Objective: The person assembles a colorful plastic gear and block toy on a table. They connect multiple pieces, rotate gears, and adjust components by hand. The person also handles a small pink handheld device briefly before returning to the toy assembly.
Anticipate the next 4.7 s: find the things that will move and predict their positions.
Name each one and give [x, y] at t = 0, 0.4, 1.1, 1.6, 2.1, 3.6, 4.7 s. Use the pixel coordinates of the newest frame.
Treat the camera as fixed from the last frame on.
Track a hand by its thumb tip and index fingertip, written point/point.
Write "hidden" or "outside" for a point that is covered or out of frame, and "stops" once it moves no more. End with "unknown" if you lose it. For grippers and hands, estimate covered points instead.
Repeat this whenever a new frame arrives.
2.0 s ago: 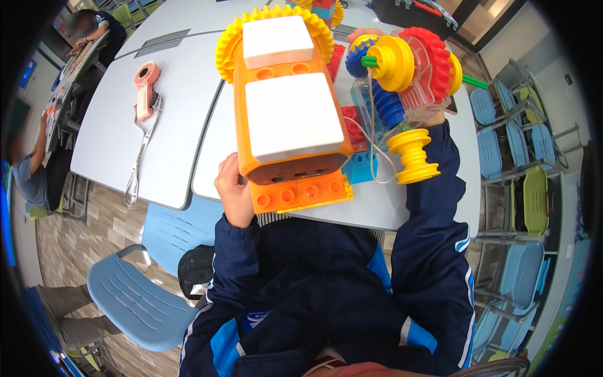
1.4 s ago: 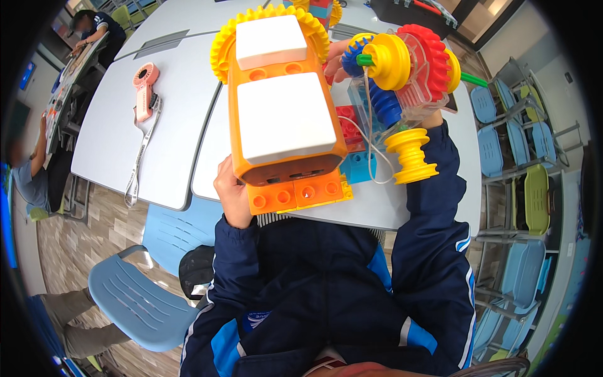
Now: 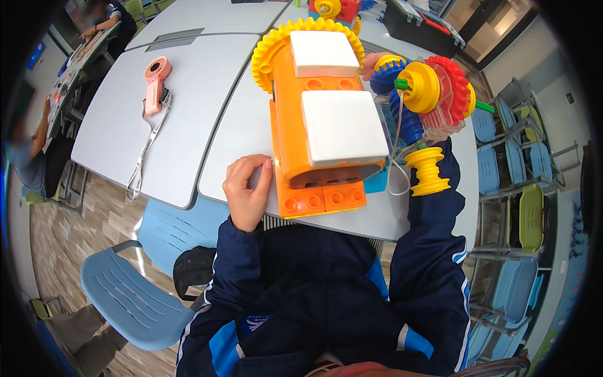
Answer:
colorful gear and block toy with orange motor: [353, 123] [357, 123] [344, 123] [336, 125] [342, 112] [329, 112] [341, 115]
right hand: [420, 75]/[401, 61] [418, 71]/[389, 61] [422, 43]/[364, 50] [414, 68]/[384, 56] [442, 120]/[426, 93] [423, 151]/[433, 120] [446, 170]/[452, 163]

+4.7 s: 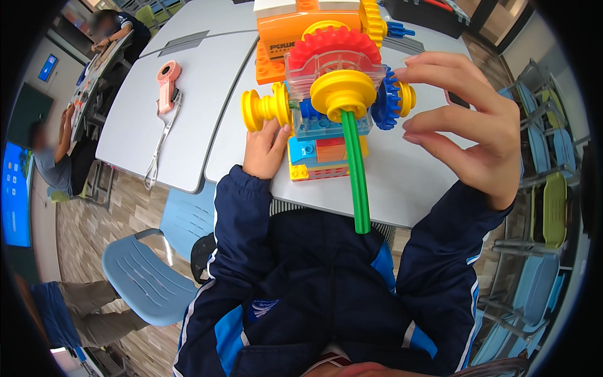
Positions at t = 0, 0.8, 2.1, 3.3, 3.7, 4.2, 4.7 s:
colorful gear and block toy with orange motor: [320, 94] [321, 93] [353, 96] [364, 88] stops
left hand: [287, 129]/[286, 128] [286, 132]/[285, 132] [326, 163]/[300, 161] [336, 164]/[312, 161] stops
right hand: [424, 136]/[424, 125] [400, 101]/[393, 93] [451, 104]/[437, 37] [446, 116]/[444, 37] [440, 127]/[432, 44] [437, 121]/[431, 47] [442, 109]/[446, 34]

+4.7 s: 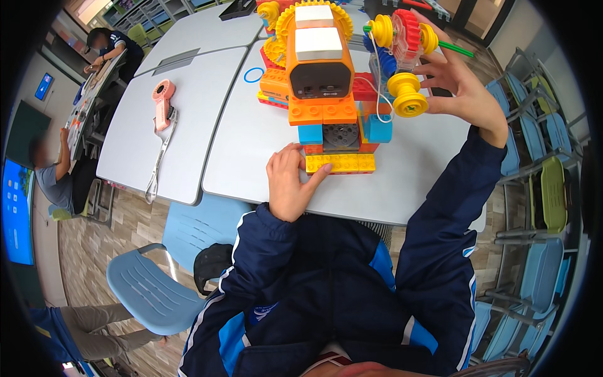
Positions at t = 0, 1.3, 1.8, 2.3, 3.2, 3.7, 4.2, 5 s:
left hand: [325, 168]/[303, 167] [323, 168]/[305, 163] [324, 169]/[305, 162] [322, 168]/[305, 160] [323, 168]/[305, 163] [323, 168]/[304, 164] [323, 169]/[304, 166] [300, 19]/outside
right hand: [421, 106]/[419, 33] [425, 103]/[418, 47] [430, 106]/[425, 51] [424, 100]/[421, 44] [421, 94]/[417, 40] [424, 94]/[421, 36] [417, 84]/[412, 45] [414, 92]/[413, 31]

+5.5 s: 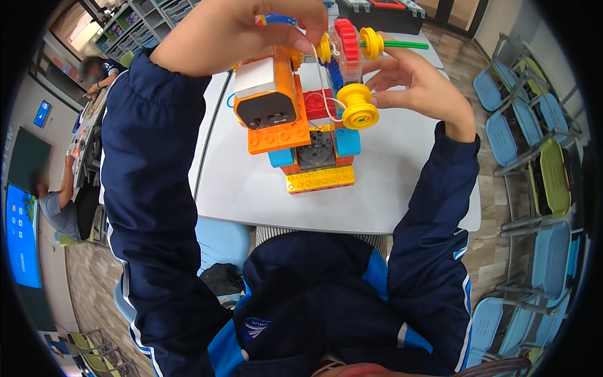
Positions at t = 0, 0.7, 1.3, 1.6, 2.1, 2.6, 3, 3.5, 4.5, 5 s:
left hand: [311, 44]/[319, 32] [321, 27]/[326, 22] [330, 41]/[323, 31] [334, 44]/[333, 13] [334, 43]/[323, 21] [337, 38]/[323, 27] [334, 51]/[323, 28] [342, 55]/[328, 24] [345, 58]/[326, 33] [343, 57]/[318, 36]
right hand: [373, 101]/[362, 52] [372, 103]/[361, 78] [375, 118]/[358, 47] [381, 100]/[367, 46] [386, 98]/[371, 44] [386, 108]/[369, 76] [373, 101]/[360, 42] [371, 97]/[360, 42] [371, 95]/[360, 54] [373, 92]/[361, 60]

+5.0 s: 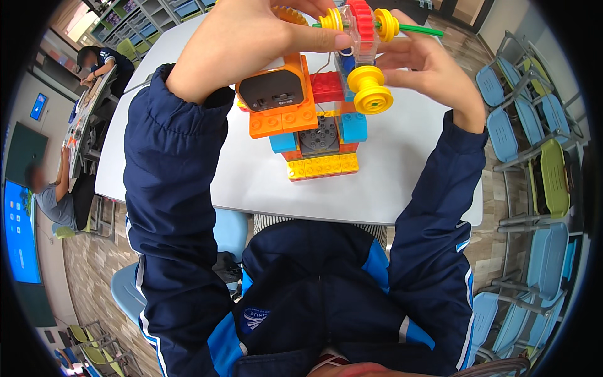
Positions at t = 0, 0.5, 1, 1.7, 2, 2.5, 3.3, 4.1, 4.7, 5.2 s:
left hand: [355, 39]/[329, 17] [362, 35]/[335, 23] [349, 1]/[339, 22] outside/[326, 3] outside/[333, 9] outside/[332, 14] outside/[332, 18] outside/[334, 20] outside/[338, 13] outside/[338, 6]
right hand: [381, 79]/[369, 46] [384, 79]/[372, 42] [394, 84]/[381, 30] [382, 76]/[367, 27] [390, 78]/[379, 26] [382, 74]/[374, 19] [386, 77]/[374, 28] [383, 75]/[376, 31] [382, 78]/[371, 27] [385, 74]/[374, 31]

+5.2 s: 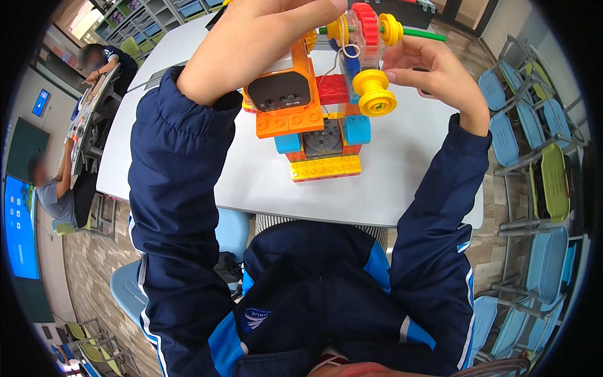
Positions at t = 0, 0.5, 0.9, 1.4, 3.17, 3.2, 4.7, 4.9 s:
left hand: [351, 1]/[345, 9] [347, 2]/[342, 12] [347, 2]/[343, 13] [352, 1]/[346, 13] outside/[351, 3] outside/[352, 6] [362, 24]/[344, 19] [360, 28]/[339, 28]
right hand: [389, 77]/[379, 34] [386, 77]/[378, 44] [385, 80]/[377, 42] [386, 81]/[377, 34] [437, 32]/[425, 33] [437, 32]/[425, 34] [440, 55]/[432, 35] [369, 143]/[358, 118]

